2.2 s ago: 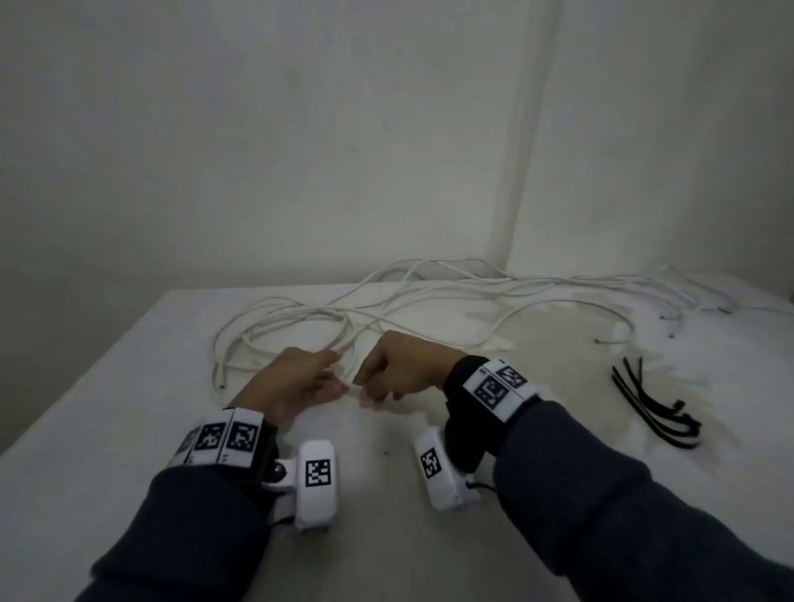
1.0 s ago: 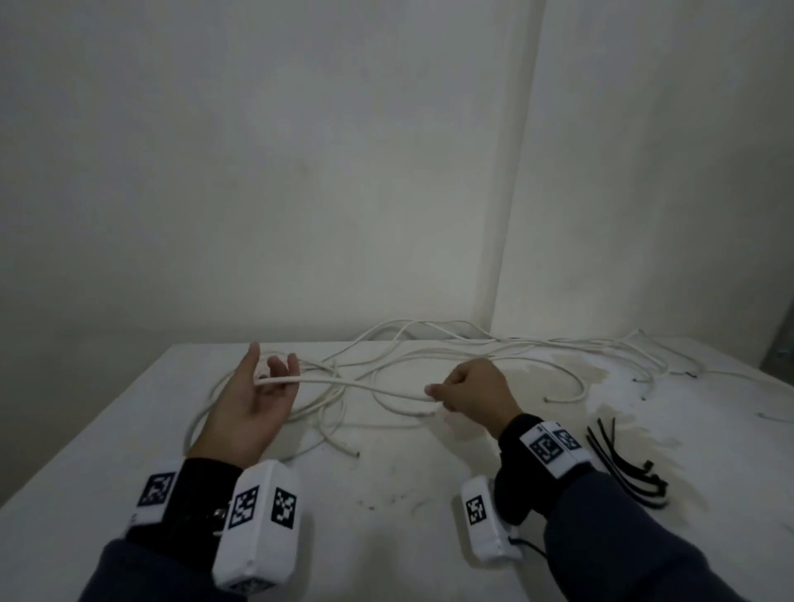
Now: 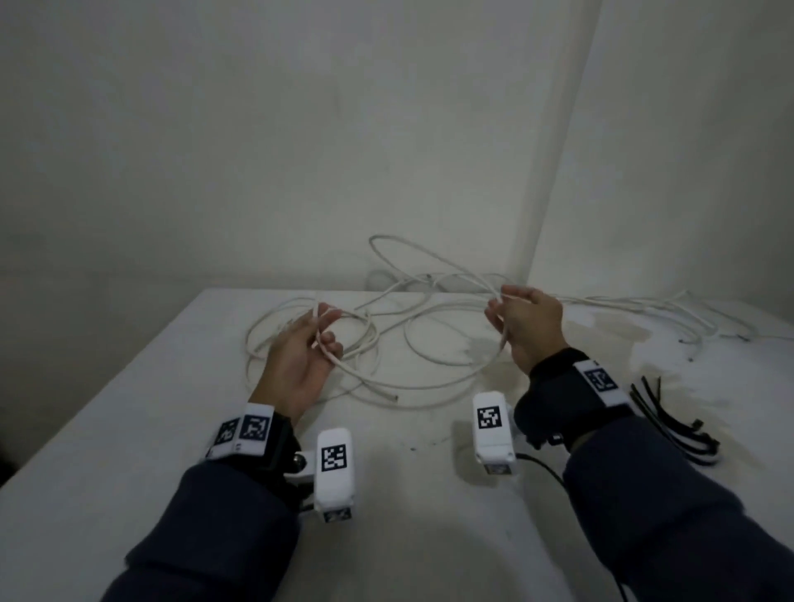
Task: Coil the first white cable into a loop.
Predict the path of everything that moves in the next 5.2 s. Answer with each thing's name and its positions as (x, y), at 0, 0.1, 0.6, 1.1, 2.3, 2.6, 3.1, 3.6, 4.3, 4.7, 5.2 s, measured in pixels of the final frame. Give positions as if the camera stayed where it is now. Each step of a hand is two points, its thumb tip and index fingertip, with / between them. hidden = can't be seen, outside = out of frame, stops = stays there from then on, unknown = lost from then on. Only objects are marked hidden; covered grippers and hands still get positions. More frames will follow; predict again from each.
white cable (small coil): (419, 384) (416, 418) (381, 400) (403, 383) (433, 377) (417, 389) (408, 390) (406, 364) (410, 351) (420, 351) (429, 360)
left hand: (319, 317)/(328, 310) (331, 338)/(337, 330) (371, 333)/(377, 315) (371, 349)/(370, 336) (387, 359)/(406, 350) (398, 373)/(416, 368) (416, 355)/(415, 311) (401, 336)/(386, 327) (394, 348)/(376, 320) (419, 368)/(414, 354) (389, 338)/(400, 335)
right hand: (494, 302)/(500, 290) (488, 340)/(487, 326) (375, 385)/(370, 362) (445, 399)/(432, 387) (441, 345)/(439, 319) (431, 379)/(419, 348) (415, 388)/(405, 389) (430, 357)/(414, 338) (420, 370)/(441, 346) (458, 328)/(446, 348) (468, 323)/(455, 340)

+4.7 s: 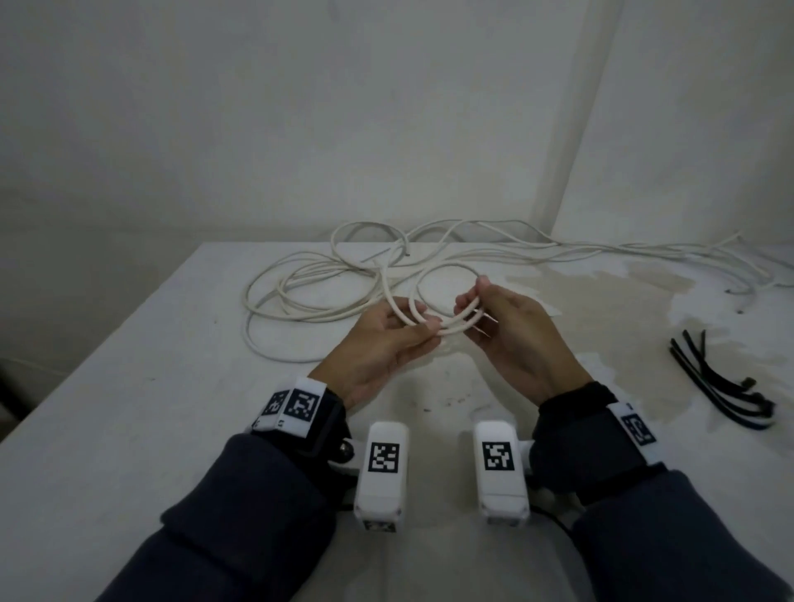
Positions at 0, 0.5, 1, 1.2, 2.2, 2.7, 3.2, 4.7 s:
white cable (small coil): (434, 304) (444, 314) (448, 317) (438, 322) (466, 296) (442, 316) (426, 297) (433, 319)
left hand: (432, 323)/(427, 308) (398, 290)/(411, 287) (423, 280)/(442, 296) (423, 292)/(437, 308) (415, 291)/(441, 305) (419, 284)/(433, 273) (425, 248)/(426, 278) (429, 248)/(441, 293)
right hand: (478, 278)/(464, 300) (489, 272)/(475, 291) (494, 277)/(469, 279) (477, 277)/(460, 284) (524, 269)/(516, 274) (465, 282)/(480, 299) (428, 260)/(436, 229) (463, 255)/(472, 296)

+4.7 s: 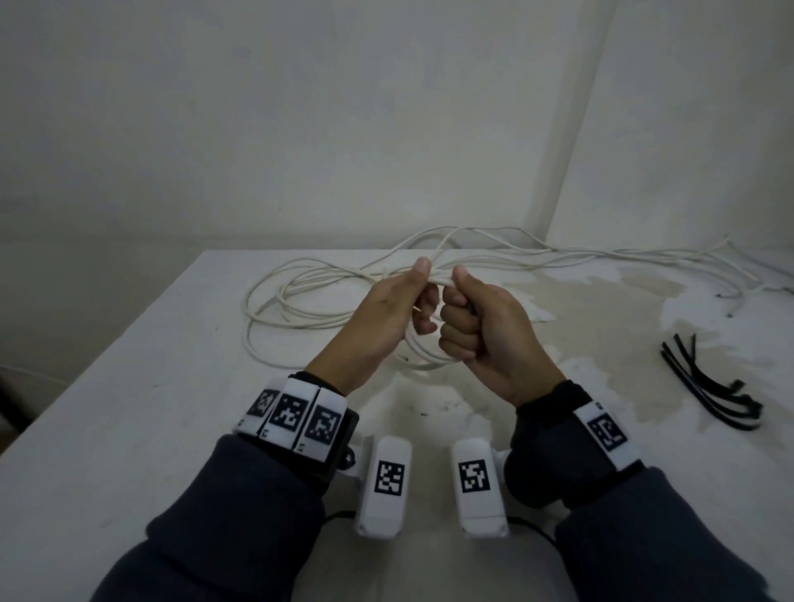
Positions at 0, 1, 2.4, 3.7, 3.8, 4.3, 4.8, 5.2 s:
white cable (small coil): (429, 325) (460, 313) (447, 316) (400, 306) (401, 312) (423, 316) (458, 302) (453, 298)
left hand: (425, 257)/(437, 300) (432, 307)/(439, 293) (438, 259)/(437, 294) (390, 220)/(391, 271) (394, 228)/(393, 279) (390, 248)/(398, 275) (405, 313)/(414, 334) (405, 272)/(419, 280)
right hand: (458, 264)/(466, 303) (506, 272)/(506, 305) (439, 268)/(458, 298) (437, 261)/(408, 247) (432, 267)/(394, 272) (464, 273)/(465, 306) (505, 276)/(497, 300) (492, 277)/(490, 304)

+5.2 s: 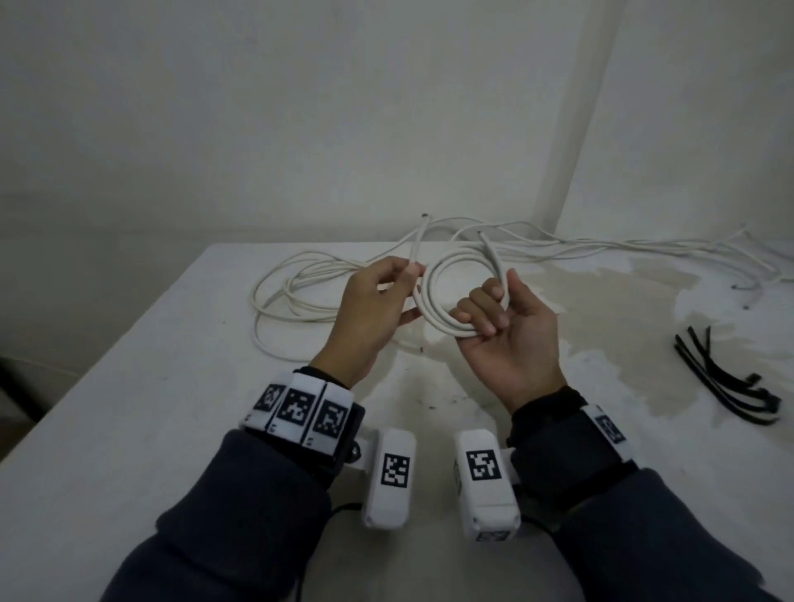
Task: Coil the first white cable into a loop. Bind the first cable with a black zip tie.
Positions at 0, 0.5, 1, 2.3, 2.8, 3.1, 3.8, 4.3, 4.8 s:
white cable (small coil): (462, 290) (443, 301) (426, 307) (421, 327) (416, 332) (429, 348) (434, 362) (451, 354) (480, 352)
left hand: (413, 265)/(427, 272) (413, 266)/(432, 258) (404, 265)/(424, 258) (410, 288)/(440, 282) (416, 278)/(422, 297) (423, 299)/(430, 317) (422, 314)/(430, 318) (443, 304)/(445, 316) (470, 305)/(471, 317)
right hand: (502, 269)/(499, 297) (481, 273)/(458, 281) (461, 287)/(460, 282) (449, 287)/(437, 283) (428, 296)/(423, 287) (438, 319)/(439, 304) (441, 335)/(449, 325) (480, 319)/(479, 321) (669, 358)/(666, 352)

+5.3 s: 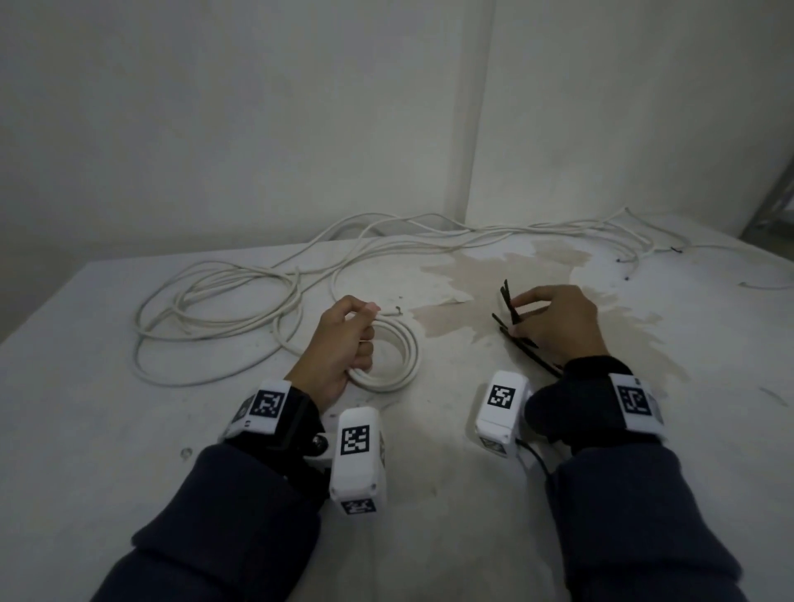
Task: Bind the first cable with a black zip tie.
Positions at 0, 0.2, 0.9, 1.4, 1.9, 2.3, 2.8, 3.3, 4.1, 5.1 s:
white cable (small coil): (383, 354) (384, 355) (350, 347) (318, 370) (328, 377) (329, 378) (327, 381) (327, 381) (325, 370) (324, 369)
black zip tie: (512, 310) (507, 311) (345, 296) (220, 330) (213, 332) (193, 319) (239, 315) (228, 324) (208, 309) (207, 344)
left hand: (372, 305)/(371, 316) (372, 305)/(371, 316) (336, 294)/(337, 307) (303, 320)/(294, 327) (319, 317)/(315, 331) (323, 318)/(315, 329) (326, 317)/(313, 334) (327, 325)/(314, 339) (320, 318)/(314, 310) (317, 317)/(315, 313)
right hand: (511, 331)/(508, 306) (509, 324)/(513, 305) (393, 273)/(398, 273) (300, 337)/(308, 323) (324, 345)/(332, 335) (325, 353)/(330, 338) (331, 341)/(338, 330) (332, 343)/(339, 332) (328, 297)/(320, 284) (327, 321)/(320, 299)

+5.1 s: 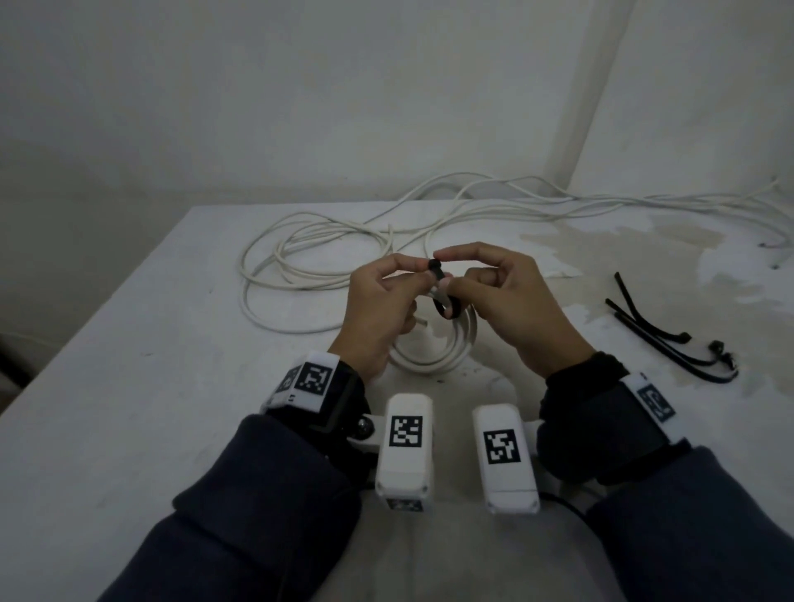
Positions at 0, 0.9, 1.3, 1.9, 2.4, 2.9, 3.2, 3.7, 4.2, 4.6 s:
white cable (small coil): (433, 333) (435, 337) (440, 339) (442, 348) (447, 365) (448, 349) (450, 350) (447, 358) (240, 331) (194, 243)
black zip tie: (443, 289) (443, 287) (453, 278) (460, 287) (478, 286) (466, 271) (474, 271) (473, 269) (232, 255) (151, 197)
left hand: (429, 277)/(429, 273) (434, 280)/(439, 279) (442, 282)/(450, 280) (443, 284)/(459, 286) (457, 299)/(473, 320) (446, 283)/(459, 301) (468, 286)/(467, 304) (471, 294)/(460, 308) (236, 266)/(232, 290) (163, 226)/(157, 219)
right hand: (444, 282)/(436, 259) (440, 297)/(444, 269) (448, 284)/(454, 272) (466, 263)/(463, 275) (488, 254)/(490, 261) (468, 268)/(466, 261) (470, 269)/(469, 278) (465, 271)/(467, 278) (292, 281)/(306, 252) (306, 320)/(315, 304)

